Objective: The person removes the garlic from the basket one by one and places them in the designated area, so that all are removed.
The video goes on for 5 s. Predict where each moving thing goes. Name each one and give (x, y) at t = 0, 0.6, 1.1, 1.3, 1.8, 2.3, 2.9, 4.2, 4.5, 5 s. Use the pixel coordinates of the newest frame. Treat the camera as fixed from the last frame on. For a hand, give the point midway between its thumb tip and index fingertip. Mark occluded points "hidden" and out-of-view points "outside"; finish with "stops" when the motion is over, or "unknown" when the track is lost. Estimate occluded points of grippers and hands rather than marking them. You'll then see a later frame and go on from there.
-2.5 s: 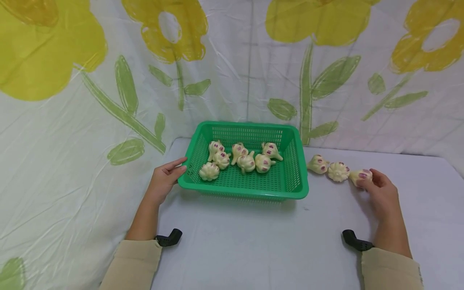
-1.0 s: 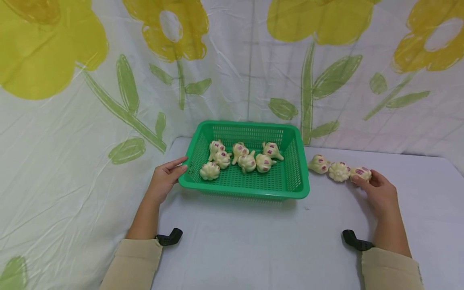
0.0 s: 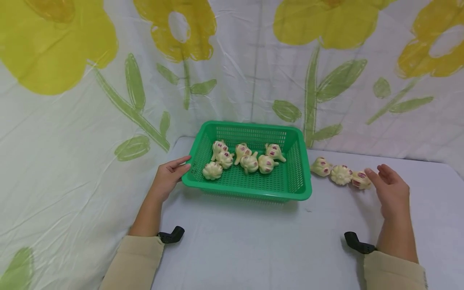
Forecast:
white garlic bulb with purple streaks: (266, 164) (266, 164) (266, 164) (266, 164) (265, 166) (263, 166) (263, 167) (260, 161) (259, 156) (266, 149)
right hand: (371, 166) (315, 138) (270, 145) (263, 151) (258, 163) (258, 164) (258, 166) (255, 160) (255, 156) (262, 149)

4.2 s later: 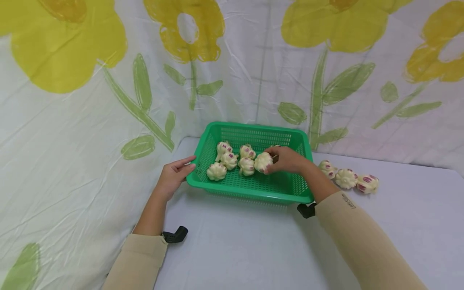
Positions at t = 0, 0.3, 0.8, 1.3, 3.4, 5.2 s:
white garlic bulb with purple streaks: (264, 163) (264, 158) (271, 151) (304, 141) (392, 189) hidden
right hand: (259, 161) (259, 158) (267, 150) (299, 142) (388, 189) unknown

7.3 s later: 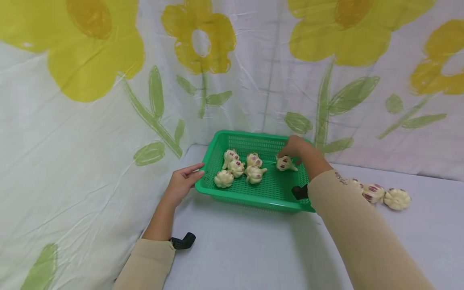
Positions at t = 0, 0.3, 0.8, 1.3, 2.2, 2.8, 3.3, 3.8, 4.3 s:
white garlic bulb with purple streaks: (284, 163) (281, 164) (274, 165) (273, 166) (271, 161) (279, 148) (317, 139) (366, 153) (411, 175)
right hand: (277, 151) (274, 157) (267, 161) (267, 163) (265, 159) (273, 148) (311, 139) (359, 152) (410, 172)

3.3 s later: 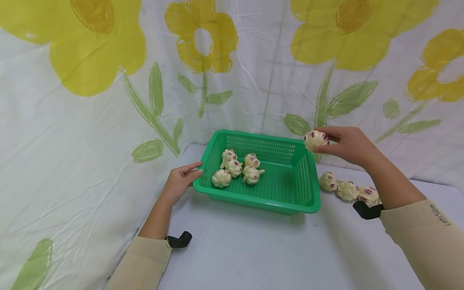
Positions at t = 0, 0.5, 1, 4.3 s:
white garlic bulb with purple streaks: (316, 141) (363, 156) (406, 178) (416, 214)
right hand: (310, 140) (356, 155) (404, 175) (416, 203)

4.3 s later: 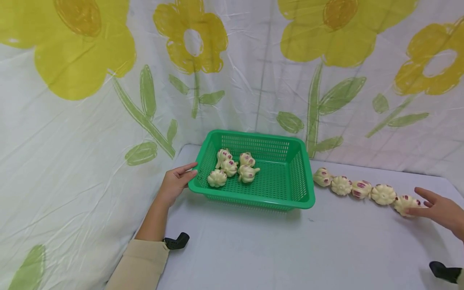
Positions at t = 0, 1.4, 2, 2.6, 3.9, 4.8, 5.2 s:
white garlic bulb with purple streaks: (247, 174) (247, 174) (247, 174) (247, 173) (248, 173) (253, 159) (256, 153)
right hand: (408, 195) (276, 132) (251, 139) (240, 165) (239, 174) (246, 159) (249, 153)

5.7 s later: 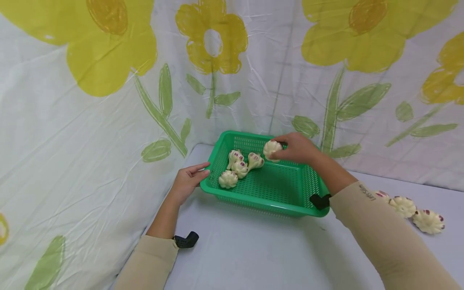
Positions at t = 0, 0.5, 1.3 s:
white garlic bulb with purple streaks: (273, 151) (306, 134) (362, 184)
right hand: (266, 150) (299, 132) (357, 177)

